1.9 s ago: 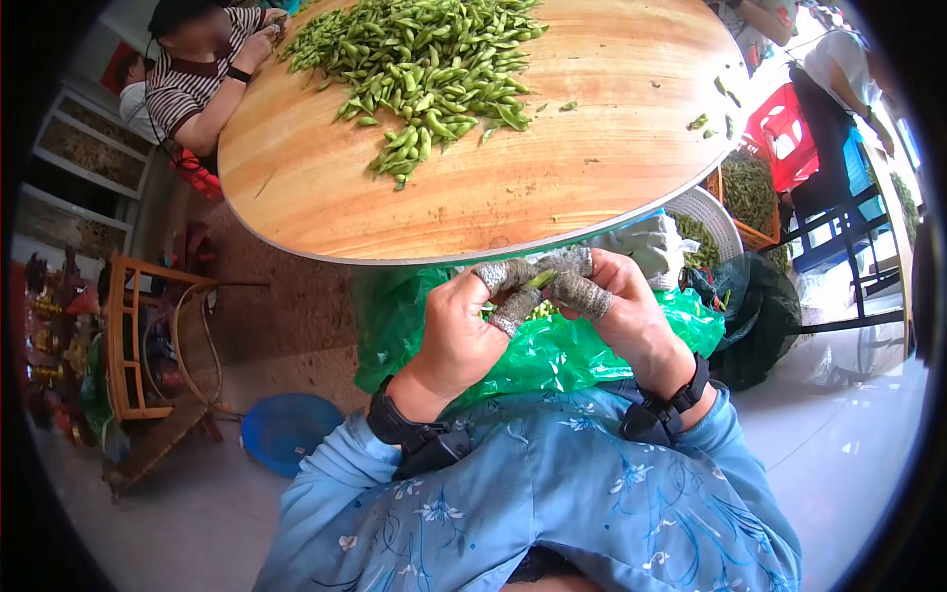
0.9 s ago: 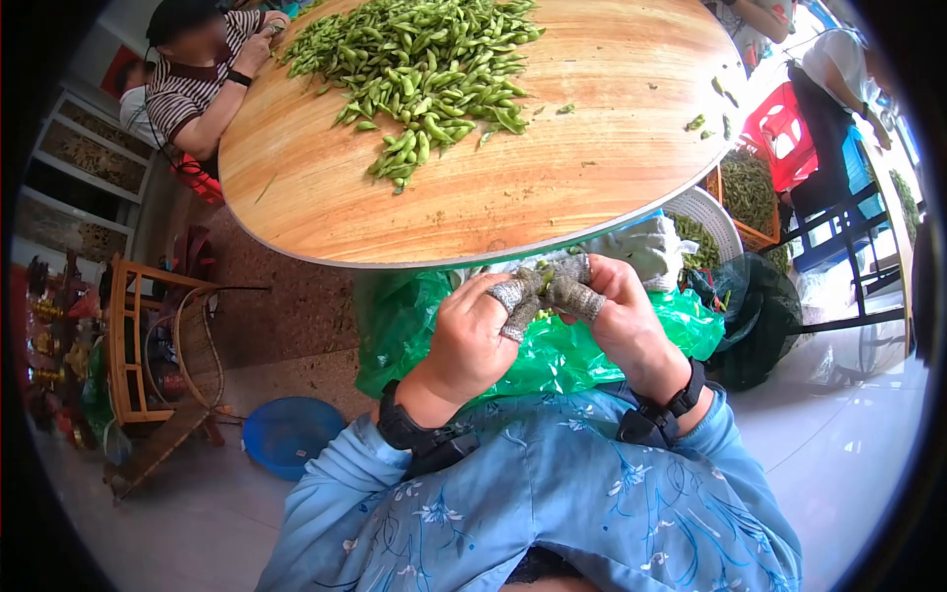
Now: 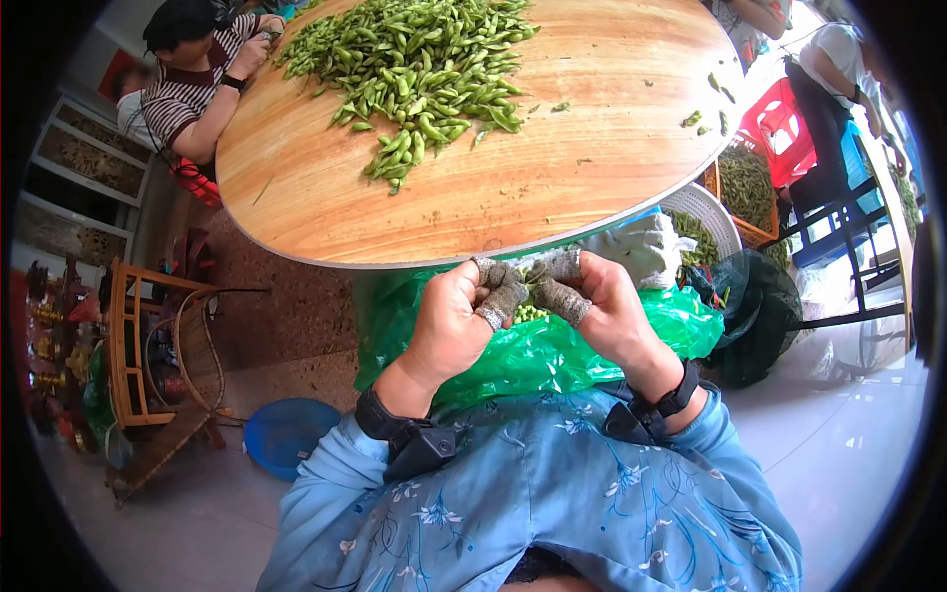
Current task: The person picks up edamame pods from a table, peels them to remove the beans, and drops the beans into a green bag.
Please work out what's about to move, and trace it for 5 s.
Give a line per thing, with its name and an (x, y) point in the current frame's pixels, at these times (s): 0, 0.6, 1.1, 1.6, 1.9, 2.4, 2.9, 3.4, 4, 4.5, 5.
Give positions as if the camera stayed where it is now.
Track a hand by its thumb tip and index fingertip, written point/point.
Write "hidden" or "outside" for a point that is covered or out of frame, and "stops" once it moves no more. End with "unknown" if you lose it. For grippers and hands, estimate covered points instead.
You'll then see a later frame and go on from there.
left hand: (521, 290)/(518, 276) (524, 301)/(536, 275) (530, 300)/(532, 282) (528, 298)/(541, 277) (491, 308)/(496, 283) (516, 363)/(509, 360) (497, 323)/(497, 312) (485, 312)/(490, 302) (509, 320)/(507, 310) (514, 332)/(523, 325) (528, 352)/(525, 346)
right hand: (540, 290)/(534, 280) (541, 305)/(542, 299) (541, 296)/(537, 290) (545, 294)/(544, 291) (717, 255)/(718, 249) (535, 270)/(537, 263) (525, 276)/(520, 255) (519, 279)/(520, 259) (521, 329)/(527, 321) (551, 337)/(547, 329) (613, 276)/(616, 271)

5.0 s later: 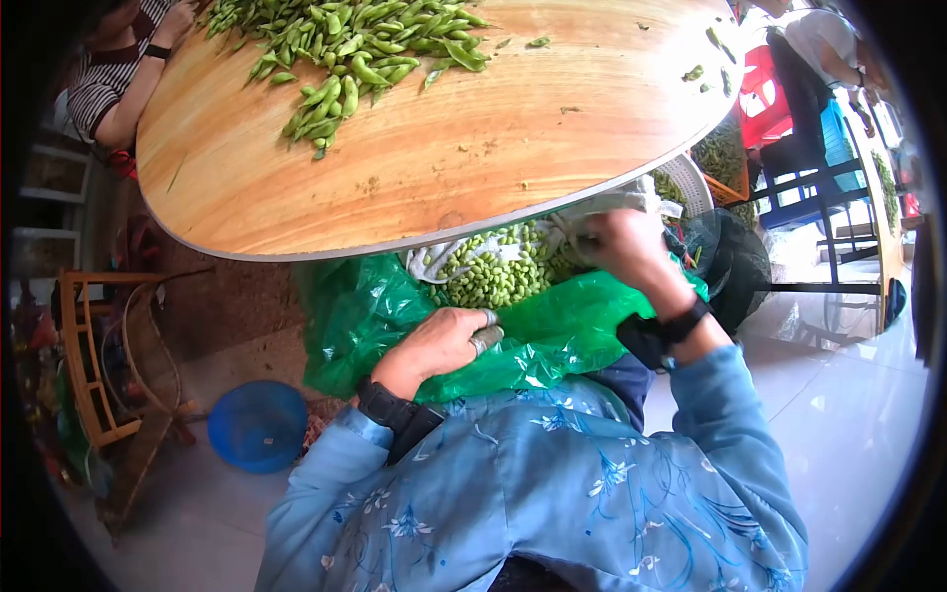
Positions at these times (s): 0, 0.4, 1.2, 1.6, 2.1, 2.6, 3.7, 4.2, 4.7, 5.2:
green edamame pod: hidden hidden hidden hidden hidden hidden (509, 235) (529, 258) (532, 273) (513, 266)
left hand: (497, 338)/(492, 329) (490, 342)/(487, 333) (497, 295)/(500, 285) (493, 299)/(500, 288) (181, 327)/(183, 319) (57, 280)/(60, 265) (486, 254)/(492, 262) (511, 289)/(504, 278) (523, 301)/(533, 286) (493, 287)/(503, 252)
right hand: (593, 247)/(596, 239) (560, 244)/(559, 244) (508, 304)/(503, 287) (525, 290)/(517, 283) (753, 233)/(739, 229) (762, 223)/(739, 211) (570, 258)/(535, 242) (571, 274)/(545, 270) (561, 279)/(536, 274) (537, 273)/(518, 261)

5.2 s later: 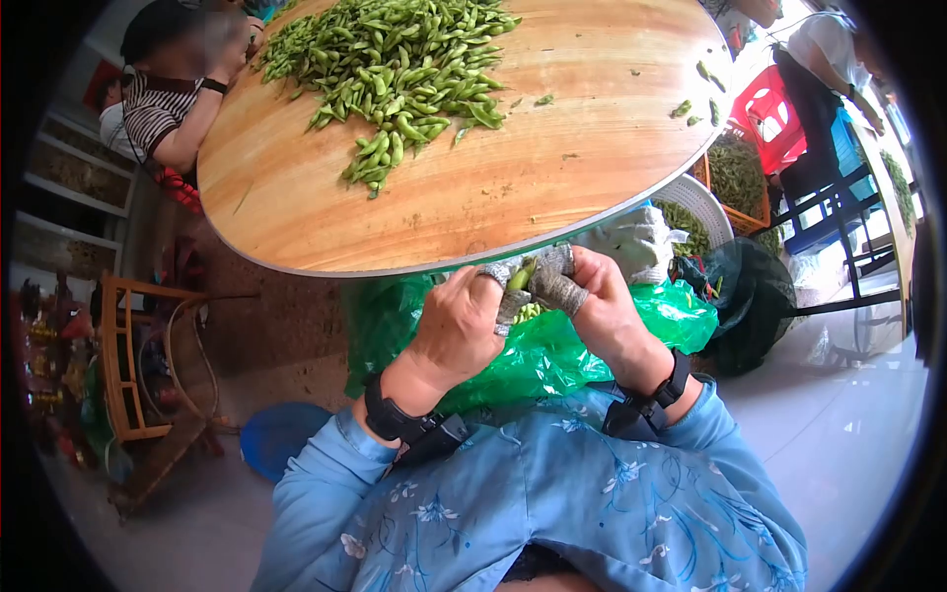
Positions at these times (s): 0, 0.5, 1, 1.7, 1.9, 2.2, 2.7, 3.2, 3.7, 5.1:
green edamame pod: hidden hidden hidden hidden hidden (466, 188) (534, 262) (538, 273) (537, 279) (526, 273)
left hand: (506, 297)/(512, 268) (509, 293)/(511, 278) (508, 307)/(519, 284) (374, 145)/(370, 136) (354, 132)/(347, 120) (442, 191)/(427, 175) (514, 288)/(518, 262) (513, 306)/(511, 285) (527, 304)/(529, 268) (527, 303)/(519, 284)
right hand: (535, 282)/(522, 274) (529, 294)/(529, 290) (561, 288)/(558, 280) (637, 253)/(634, 240) (605, 262)/(599, 241) (541, 253)/(516, 205) (550, 268)/(543, 245) (571, 274)/(551, 279) (558, 277)/(545, 277) (548, 287)/(535, 277)

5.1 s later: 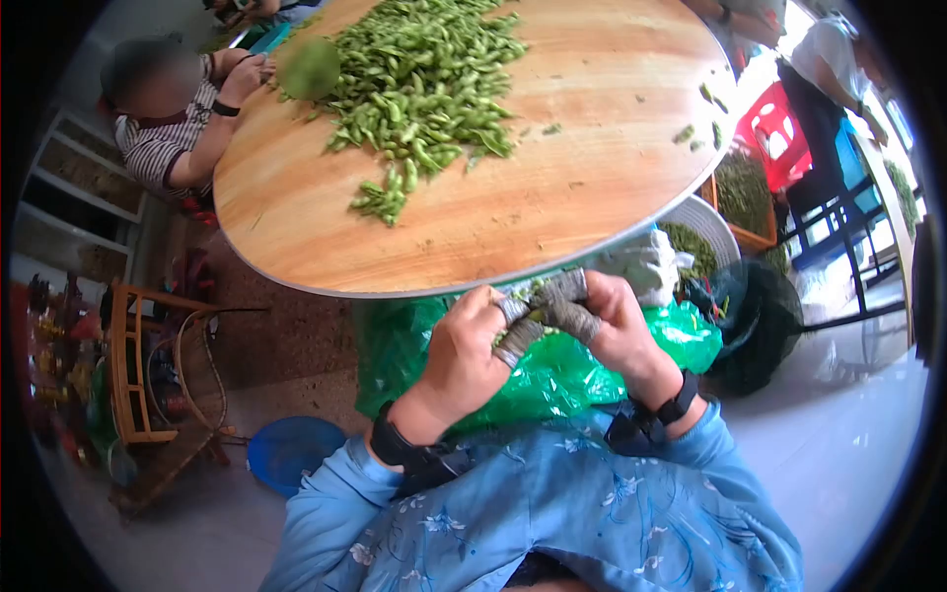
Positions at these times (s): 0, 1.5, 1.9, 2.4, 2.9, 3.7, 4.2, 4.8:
left hand: (533, 326)/(526, 308) (518, 321)/(529, 307) (521, 306)/(532, 291) (536, 316)/(545, 305) (534, 319)/(533, 290) (525, 314)/(523, 303) (535, 315)/(532, 299) (528, 320)/(535, 306)
right hand: (553, 311)/(542, 301) (538, 298)/(533, 292) (549, 318)/(548, 297) (569, 299)/(560, 294) (558, 332)/(551, 300) (677, 255)/(677, 230) (559, 329)/(555, 313) (567, 353)/(570, 349)

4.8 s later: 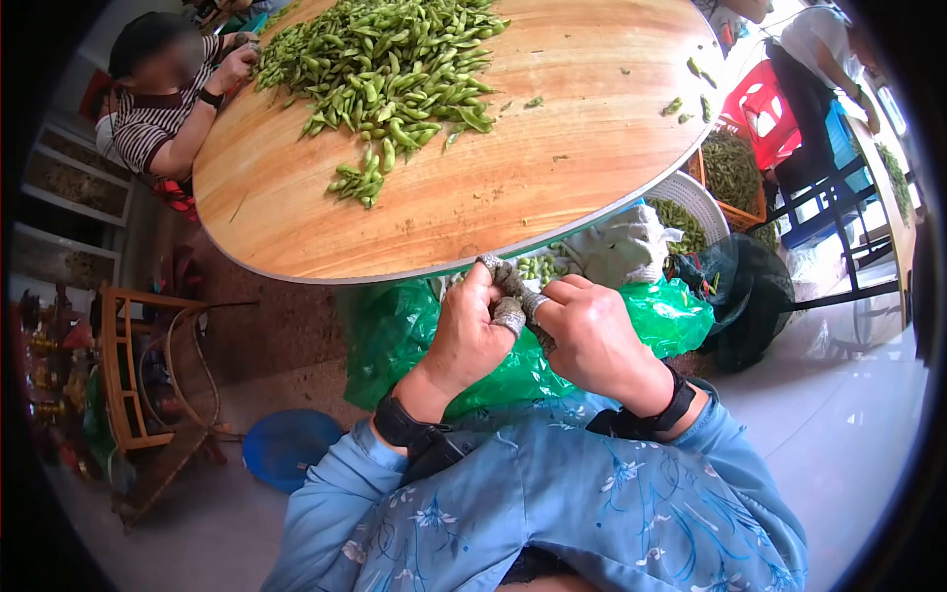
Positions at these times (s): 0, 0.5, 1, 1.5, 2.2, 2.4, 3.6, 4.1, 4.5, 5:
green edamame pod: hidden (517, 297) (520, 271) hidden hidden hidden hidden hidden hidden hidden
green edamame pod: hidden hidden hidden hidden (526, 338) (518, 321) (531, 296) (524, 297) (523, 299) (501, 328)
left hand: (514, 300)/(520, 284) (487, 300)/(499, 286) (506, 300)/(517, 289) (503, 288)/(506, 275) (517, 353)/(530, 352) (520, 343)/(522, 334) (501, 322)/(499, 324) (520, 321)/(518, 307) (510, 309)/(516, 310) (489, 329)/(500, 319)
right hand: (556, 333)/(559, 329) (532, 309)/(527, 320) (533, 291)/(524, 295) (529, 312)/(520, 294) (550, 314)/(543, 299) (575, 315)/(559, 312) (545, 313)/(529, 298) (534, 313)/(521, 302) (532, 310)/(524, 304) (513, 338)/(515, 334)

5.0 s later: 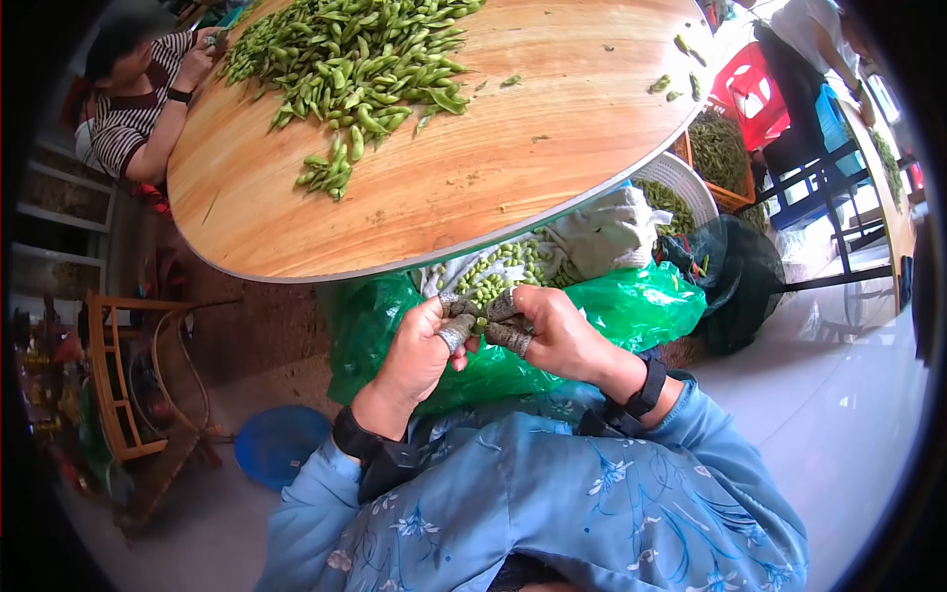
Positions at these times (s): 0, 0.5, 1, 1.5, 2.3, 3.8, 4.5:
green edamame pod: hidden hidden hidden hidden hidden (463, 222) (493, 246)
left hand: (468, 324)/(480, 313) (454, 318)/(455, 281) (483, 368)/(480, 361) (473, 376)/(474, 371) (292, 222)/(286, 202) (456, 255)/(453, 238) (463, 281)/(461, 258)
right hand: (493, 334)/(496, 329) (680, 220)/(676, 212) (569, 275)/(567, 266) (539, 343)/(528, 338) (529, 315)/(531, 303) (560, 166)/(540, 156) (532, 251)/(509, 241)

